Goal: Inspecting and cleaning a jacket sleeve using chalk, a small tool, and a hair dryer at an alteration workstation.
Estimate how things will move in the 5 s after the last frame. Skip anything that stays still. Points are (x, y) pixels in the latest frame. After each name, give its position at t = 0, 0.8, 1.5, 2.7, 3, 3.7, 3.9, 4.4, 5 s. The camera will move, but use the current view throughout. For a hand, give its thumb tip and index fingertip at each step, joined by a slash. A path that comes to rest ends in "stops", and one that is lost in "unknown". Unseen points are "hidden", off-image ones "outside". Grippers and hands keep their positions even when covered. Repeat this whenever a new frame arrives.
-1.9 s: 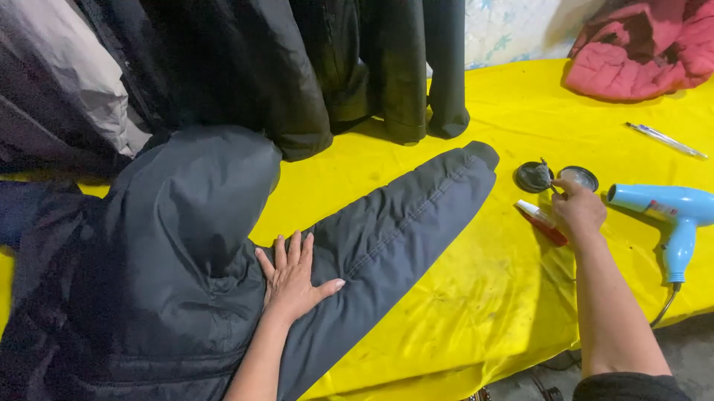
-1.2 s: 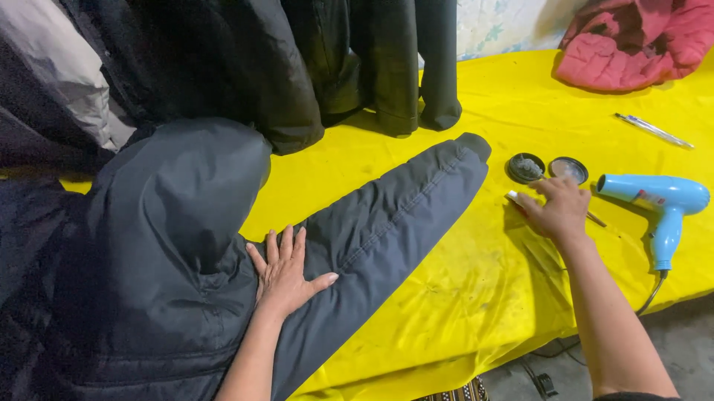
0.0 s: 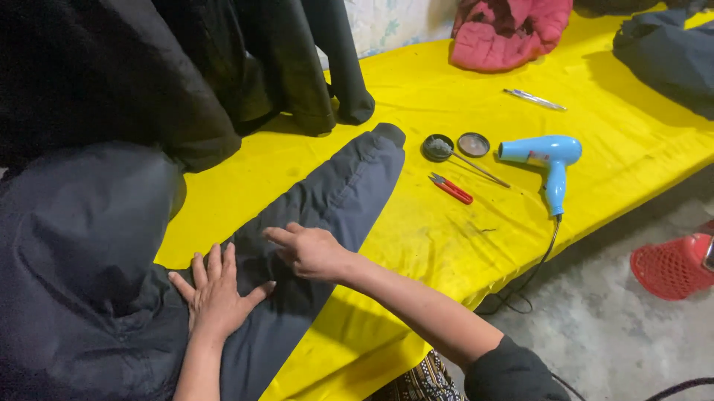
small clear spray bottle with white cap: (369, 199) (283, 239) (286, 241) (285, 214) (257, 219) (249, 220) (285, 198) (297, 236) (281, 204)
left hand: (271, 282)/(229, 244) (254, 269)/(227, 246) (254, 270)/(226, 244) (246, 269)/(227, 246) (244, 272)/(225, 245) (247, 270)/(220, 245) (247, 268)/(219, 246) (247, 269)/(226, 244) (252, 260)/(233, 232)
right hand: (279, 248)/(263, 234) (280, 245)/(267, 232) (274, 254)/(269, 234) (272, 227)/(261, 207) (247, 233)/(238, 204) (240, 236)/(230, 221) (269, 205)/(271, 192) (291, 250)/(282, 231) (266, 214)/(267, 199)

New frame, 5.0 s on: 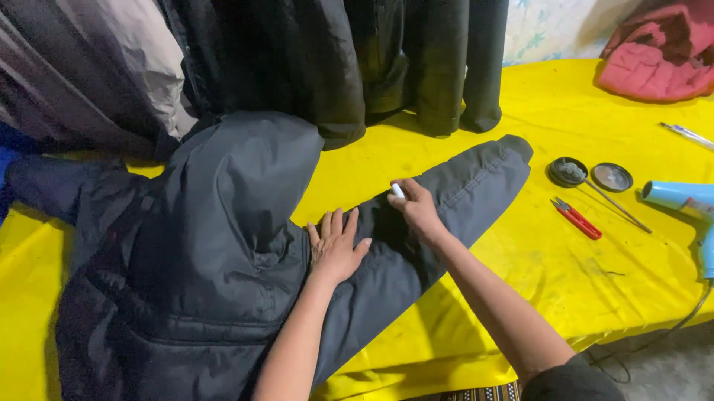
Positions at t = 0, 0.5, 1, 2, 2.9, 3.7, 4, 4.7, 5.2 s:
small clear spray bottle with white cap: (399, 193) (399, 189) (387, 256) (438, 265) (416, 229) (408, 186) (389, 226) (590, 205) (603, 206)
red thread snips: (577, 219) (577, 219) (577, 219) (577, 219) (577, 219) (577, 219) (577, 219) (577, 219) (565, 210)
right hand: (388, 198)/(389, 185) (386, 197)/(388, 180) (380, 268)/(376, 248) (430, 275)/(426, 256) (405, 235)/(403, 218) (395, 192)/(399, 180) (381, 235)/(380, 217) (583, 209)/(582, 204) (559, 214)/(569, 211)

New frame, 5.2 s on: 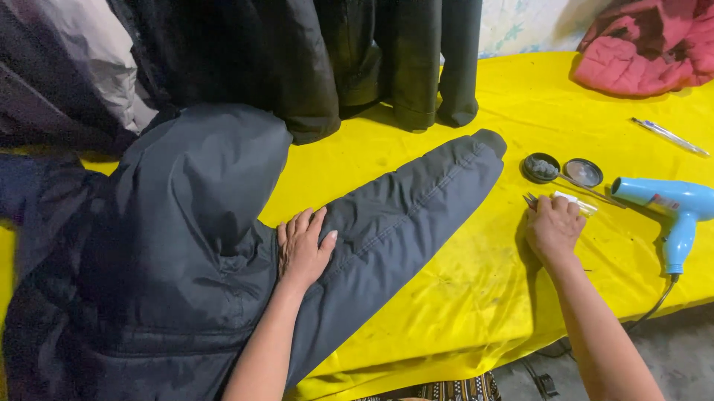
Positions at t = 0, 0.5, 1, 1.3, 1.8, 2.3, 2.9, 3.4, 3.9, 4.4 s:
red thread snips: (535, 206) (531, 214) (438, 243) (420, 248) (422, 244) (389, 228) (372, 193) (354, 197) (351, 198) (379, 187)
dark gray hooded jacket: (220, 261) (220, 261) (220, 261) (219, 257) (221, 255) (225, 254) (229, 249) (232, 248) (232, 248) (229, 254)
left hand: (333, 232)/(324, 210) (339, 233)/(322, 207) (355, 243)/(333, 221) (380, 239)/(352, 227) (366, 226)/(351, 239) (361, 220)/(355, 236) (354, 212)/(348, 227) (352, 213)/(347, 227) (352, 213)/(346, 227) (358, 221)/(351, 234)
right hand: (531, 209)/(541, 206) (527, 213)/(532, 214) (418, 244)/(420, 236) (404, 255)/(405, 241) (408, 259)/(406, 241) (373, 248)/(385, 226) (383, 217)/(373, 200) (365, 233)/(362, 217) (365, 232)/(361, 220) (395, 197)/(389, 206)

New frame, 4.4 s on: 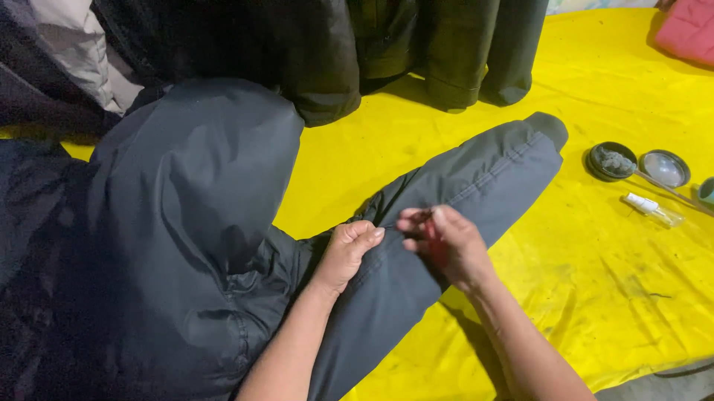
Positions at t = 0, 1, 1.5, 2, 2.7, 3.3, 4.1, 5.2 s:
red thread snips: (433, 237) (387, 253) (432, 221) (432, 220) (404, 250) (380, 258) (431, 235) (416, 256)
left hand: (383, 232)/(374, 248) (377, 228)/(369, 245) (383, 232)/(375, 246) (374, 262)/(355, 278) (364, 250)/(349, 265) (366, 253)/(346, 268) (363, 254)/(349, 266) (364, 253)/(343, 268)
right hand: (433, 211)/(424, 220) (392, 259)/(387, 245) (416, 226)/(406, 224) (418, 222)/(410, 219) (395, 257)/(388, 231) (383, 265)/(379, 251) (434, 215)/(419, 216) (409, 246)/(394, 251)

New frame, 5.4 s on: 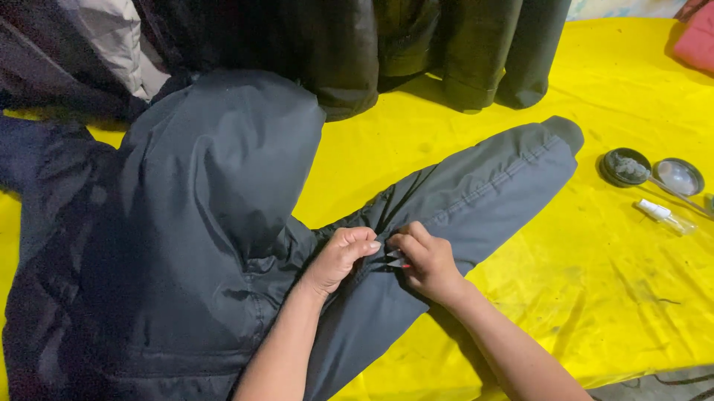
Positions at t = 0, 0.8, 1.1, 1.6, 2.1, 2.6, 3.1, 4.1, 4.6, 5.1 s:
red thread snips: (402, 261) (473, 213) (466, 216) (452, 224) (412, 237) (423, 229) (414, 250) (419, 246) (426, 252) (433, 243)
left hand: (378, 244)/(358, 256) (385, 241)/(378, 254) (410, 234)/(388, 248) (395, 229)/(379, 247) (390, 227)/(373, 244) (392, 227)/(374, 243) (393, 229)/(372, 243) (389, 228)/(375, 243) (394, 235)/(394, 245) (379, 283)/(366, 278)
right hand: (405, 248)/(390, 243) (448, 209)/(446, 210) (439, 213)/(442, 215) (433, 225)/(432, 219) (414, 246)/(410, 229) (428, 225)/(416, 218) (407, 242)/(401, 238) (414, 236)/(410, 235) (408, 254)/(409, 250) (418, 242)/(420, 242)

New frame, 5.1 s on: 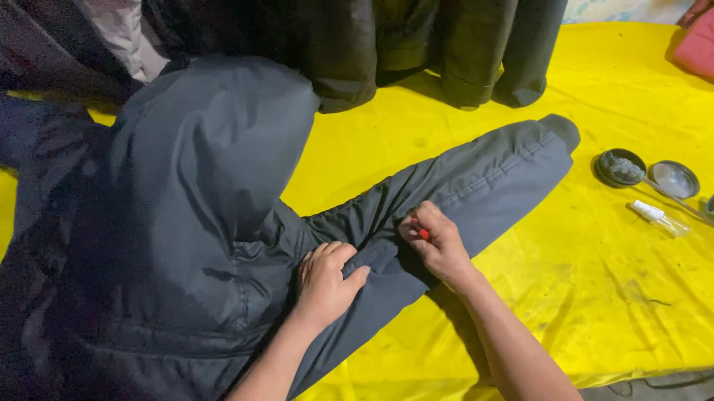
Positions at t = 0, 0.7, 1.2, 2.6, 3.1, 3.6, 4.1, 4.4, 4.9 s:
red thread snips: (422, 233) (398, 247) (370, 256) (384, 261) (397, 250) (356, 267) (357, 262) (371, 282) (510, 190)
left hand: (366, 270)/(353, 265) (363, 265)/(354, 252) (366, 266)/(364, 256) (367, 273)/(364, 258) (357, 292)/(346, 265) (353, 277)/(346, 274) (354, 278)/(344, 278) (350, 283)/(338, 277) (386, 277)/(366, 239)
right hand: (407, 232)/(409, 232) (389, 259)/(384, 217) (375, 265)/(367, 245) (374, 255)/(370, 249) (384, 245)/(381, 245) (363, 275)/(358, 254) (363, 272)/(360, 252) (358, 288)/(355, 257) (494, 179)/(494, 176)

